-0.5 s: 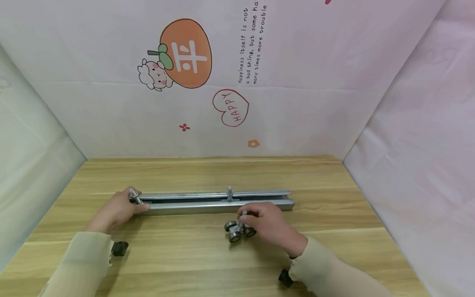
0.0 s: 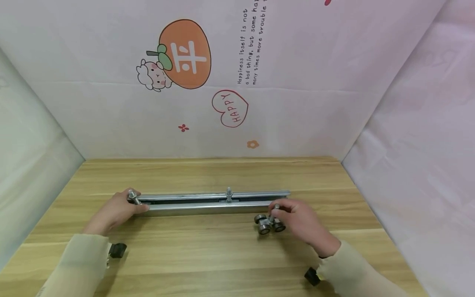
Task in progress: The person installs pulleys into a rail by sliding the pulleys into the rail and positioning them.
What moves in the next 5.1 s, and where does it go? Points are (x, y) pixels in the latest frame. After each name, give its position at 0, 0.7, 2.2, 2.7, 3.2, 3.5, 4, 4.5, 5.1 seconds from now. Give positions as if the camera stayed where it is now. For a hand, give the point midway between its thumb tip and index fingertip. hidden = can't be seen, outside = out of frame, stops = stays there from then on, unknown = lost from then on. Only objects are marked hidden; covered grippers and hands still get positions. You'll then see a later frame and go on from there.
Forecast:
four-wheel metal pulley with bolt: (270, 221) (295, 216) (312, 202) (304, 200) (297, 200) (290, 199) stops
right hand: (275, 210) (301, 202) (319, 190) (312, 188) (303, 188) (296, 188) (293, 189) stops

